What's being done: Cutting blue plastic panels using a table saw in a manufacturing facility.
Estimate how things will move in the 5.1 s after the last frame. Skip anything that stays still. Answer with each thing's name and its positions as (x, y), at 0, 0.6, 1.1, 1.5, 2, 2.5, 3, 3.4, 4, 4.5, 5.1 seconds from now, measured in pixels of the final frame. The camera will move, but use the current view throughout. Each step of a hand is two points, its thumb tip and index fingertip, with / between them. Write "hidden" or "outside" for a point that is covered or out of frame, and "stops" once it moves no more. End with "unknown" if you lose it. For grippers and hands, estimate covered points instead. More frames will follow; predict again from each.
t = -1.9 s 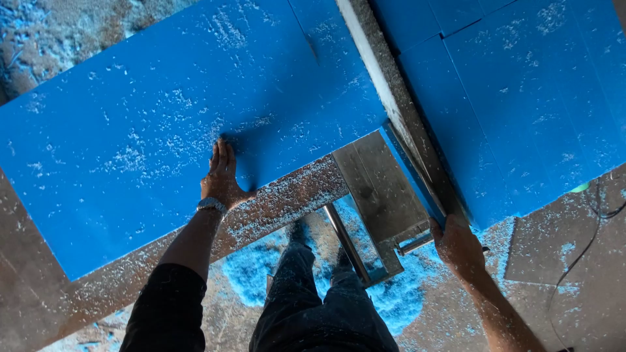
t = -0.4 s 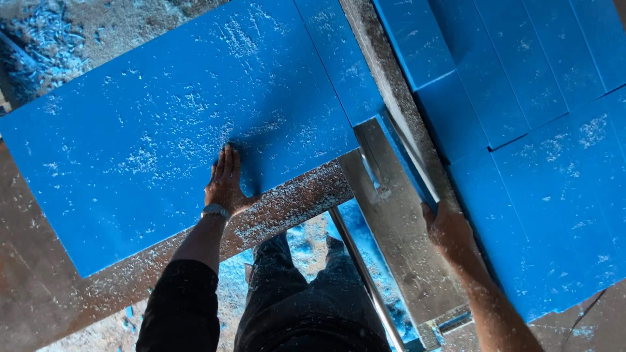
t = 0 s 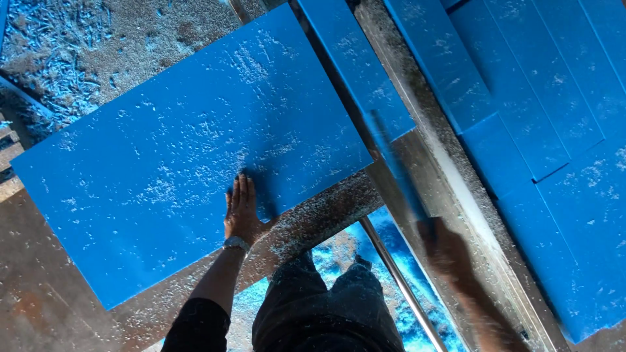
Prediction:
large blue plastic panel: (191, 156) (168, 130) (168, 130) (168, 130) (168, 130) (168, 130) (168, 130) (168, 130) (168, 130) (168, 130) (209, 148)
thin blue push stick: (399, 171) (256, 120) (261, 125) (253, 126) (273, 111) (273, 111) (273, 111) (273, 111) (273, 111) (273, 111) (288, 162)
cut blue plastic strip: (360, 64) (360, 64) (362, 94) (332, 76) (227, 8) (330, 139) (497, 217) (484, 179) (489, 180) (549, 180) (549, 180)
rusty metal sliding saw table: (127, 318) (242, 203) (242, 203) (242, 203) (242, 203) (242, 203) (242, 203) (242, 203) (242, 203) (242, 203) (64, 281)
left hand: (279, 218)/(250, 178) (216, 94)/(202, 79) (297, 35)/outside (288, 1)/outside outside (284, 112)/(313, 42) (269, 221)/(265, 207) (244, 255)/(237, 251) (249, 248)/(245, 247) (208, 179)/(197, 175) (213, 82)/(188, 60)
right hand: (412, 227)/(424, 234) (271, 183)/(285, 172) (273, 178)/(282, 161) (269, 178)/(280, 162) (262, 126)/(288, 95) (344, 166)/(382, 108) (481, 234)/(528, 193) (474, 208)/(516, 165) (478, 201)/(519, 162) (357, 222)/(362, 210) (287, 220)/(319, 220)

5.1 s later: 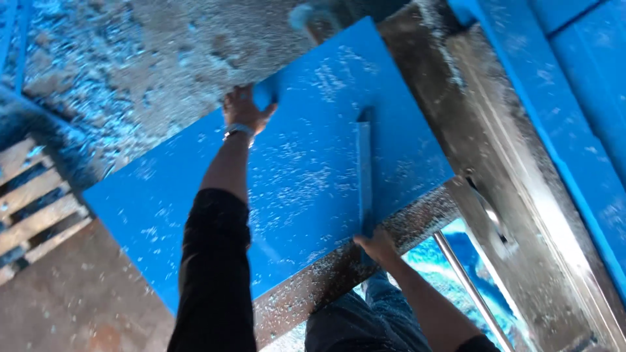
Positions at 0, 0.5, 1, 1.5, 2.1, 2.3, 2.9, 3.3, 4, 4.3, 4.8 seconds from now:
large blue plastic panel: (274, 171) (279, 197) (303, 250) (357, 319) (409, 347) outside outside outside outside outside outside
thin blue push stick: (365, 186) (379, 215) (424, 274) (476, 328) outside outside outside outside outside outside outside
rusty metal sliding saw table: (161, 318) (170, 321) outside outside outside outside stops
left hand: (275, 106)/(249, 84) (278, 138)/(249, 116) (299, 183)/(265, 162) (354, 243)/(327, 220) outside outside outside outside outside outside outside
right hand: (346, 238)/(371, 235) (352, 255)/(368, 265) (390, 297)/(403, 303) (446, 342)/(470, 335) outside outside outside outside outside outside outside

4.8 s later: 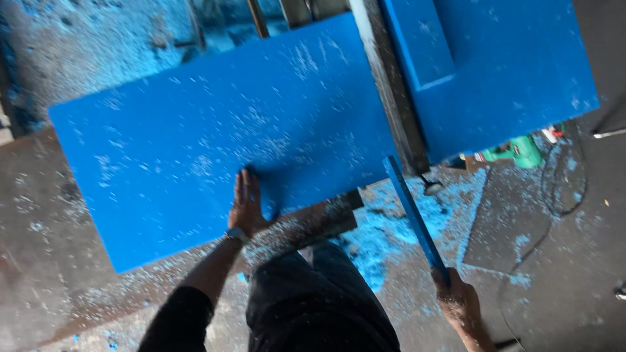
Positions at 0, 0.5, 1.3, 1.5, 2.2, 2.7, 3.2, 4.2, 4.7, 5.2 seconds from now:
large blue plastic panel: (225, 142) (225, 131) (236, 132) (233, 129) (233, 125) (229, 121) (228, 113) (205, 87) (195, 67) (181, 41)
thin blue push stick: (417, 220) (410, 224) (421, 233) (420, 231) (418, 225) (417, 221) (415, 215) (410, 189) (405, 172) (396, 163)
rusty metal sliding saw table: (103, 259) (103, 259) (103, 259) (102, 252) (99, 249) (98, 252) (106, 253) (90, 220) (81, 194) (68, 162)
left hand: (278, 208)/(254, 175) (262, 208)/(239, 165) (253, 218)/(232, 176) (253, 218)/(230, 173) (250, 217)/(227, 171) (248, 212)/(224, 166) (246, 205)/(223, 159) (239, 178)/(211, 130) (234, 160)/(207, 111) (223, 138)/(198, 88)
right hand: (436, 276)/(443, 282) (432, 274)/(442, 280) (439, 282)/(450, 291) (439, 280)/(451, 287) (436, 274)/(448, 283) (435, 269)/(446, 281) (433, 264)/(446, 276) (424, 233)/(438, 243) (421, 205)/(434, 218) (403, 197)/(420, 200)

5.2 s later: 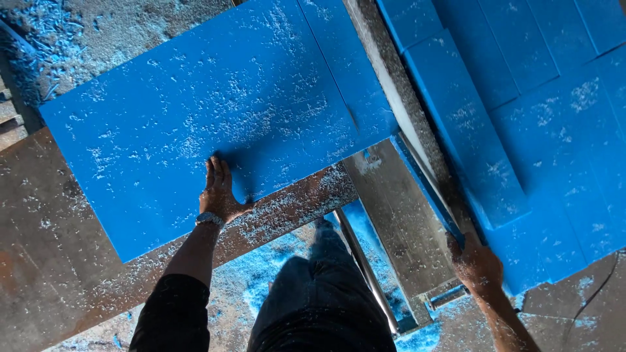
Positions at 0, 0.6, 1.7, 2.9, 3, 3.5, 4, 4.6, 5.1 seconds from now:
large blue plastic panel: (201, 122) (192, 96) (145, 44) (167, 69) (175, 75) (184, 110) (225, 187) (277, 262) (278, 273)
thin blue push stick: (427, 189) (406, 138) (310, 198) stops
cut blue plastic strip: hidden (328, 22) outside (254, 8) (258, 41) (294, 116) (364, 193) (454, 281) (565, 206)
rusty metal sliding saw table: (122, 274) (116, 246) (52, 136) (36, 128) (43, 132) (69, 185) (129, 298) outside (177, 342)
left hand: (254, 205)/(223, 162) (240, 178)/(210, 140) (225, 27)/outside (209, 21)/outside (213, 27)/outside (226, 56)/(187, 12) (265, 136)/(225, 94) (372, 282)/(355, 248) (368, 291)/(345, 254)
right hand: (447, 243)/(465, 242) (423, 182)/(443, 190) (268, 28)/(281, 22) (237, 24)/outside (231, 48)/(272, 24) (277, 122)/(305, 89) (354, 213)/(375, 168) (444, 295)/(466, 258) (562, 204)/(585, 201)

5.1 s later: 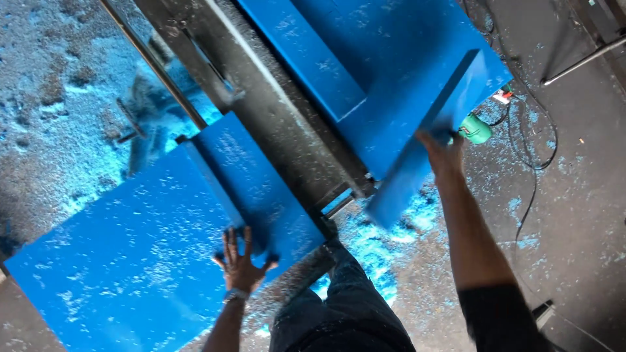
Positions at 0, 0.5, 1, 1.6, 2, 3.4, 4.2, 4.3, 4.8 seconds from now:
large blue plastic panel: (166, 254) (176, 235) (173, 229) (173, 229) (173, 229) (197, 263) (195, 252) (185, 253) (185, 253)
thin blue push stick: (215, 189) (215, 189) (215, 189) (215, 189) (215, 189) (288, 220) (299, 215) (285, 219) (317, 222)
cut blue plastic strip: (428, 137) (426, 85) (415, 64) (420, 65) (420, 59) (428, 118) stops
rusty metal sliding saw table: (24, 328) outside stops
left hand: (280, 262)/(248, 228) (280, 247)/(239, 221) (279, 247)/(237, 221) (277, 245)/(235, 220) (274, 242)/(232, 217) (101, 328)/(88, 332) (121, 306)/(90, 313) (142, 289)/(103, 293) (212, 285)/(181, 270)
right hand: (418, 134)/(447, 130) (408, 66)/(450, 83) (389, 112)/(378, 70) (408, 108)/(387, 62) (409, 102)/(384, 57) (300, 277)/(327, 263) (307, 274)/(328, 272) (286, 270)/(315, 264) (258, 129)/(277, 120)

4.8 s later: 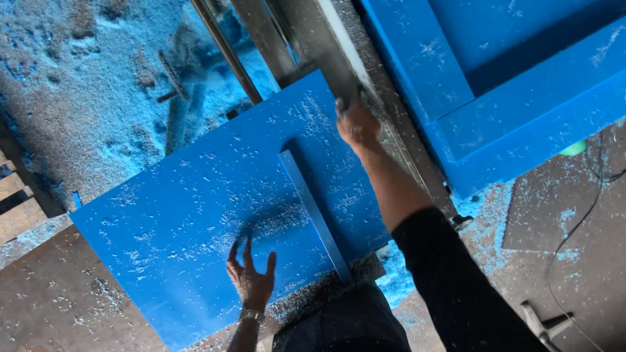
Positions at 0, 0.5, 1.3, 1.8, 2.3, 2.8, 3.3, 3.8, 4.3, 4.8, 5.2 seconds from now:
large blue plastic panel: (240, 215) (240, 215) (299, 225) (292, 221) (287, 215) (290, 177) (273, 176) stops
thin blue push stick: (316, 215) (316, 215) (316, 215) (316, 215) (316, 215) (357, 164) (420, 223) (475, 267) (475, 261) stops
rusty metal sliding saw table: (127, 328) (127, 328) (127, 328) (127, 328) (127, 328) (127, 328) (127, 328) (127, 328) (127, 328) (127, 328) (180, 322)
left hand: (276, 254)/(247, 235) (211, 283)/(189, 281) (185, 278)/(181, 280) (181, 273)/(177, 276) (180, 261)/(165, 276) (230, 230)/(192, 229) (328, 258)/(309, 227) (326, 251)/(296, 223) stops
right hand: (339, 102)/(356, 96) (448, 268)/(448, 269) (419, 239)/(422, 257) (418, 235)/(419, 251) (413, 232)/(416, 249) (366, 214)/(384, 206) (433, 285)/(437, 275) (500, 316)/(507, 320) (499, 308)/(513, 317) (499, 310)/(513, 318) (495, 311)/(509, 318)

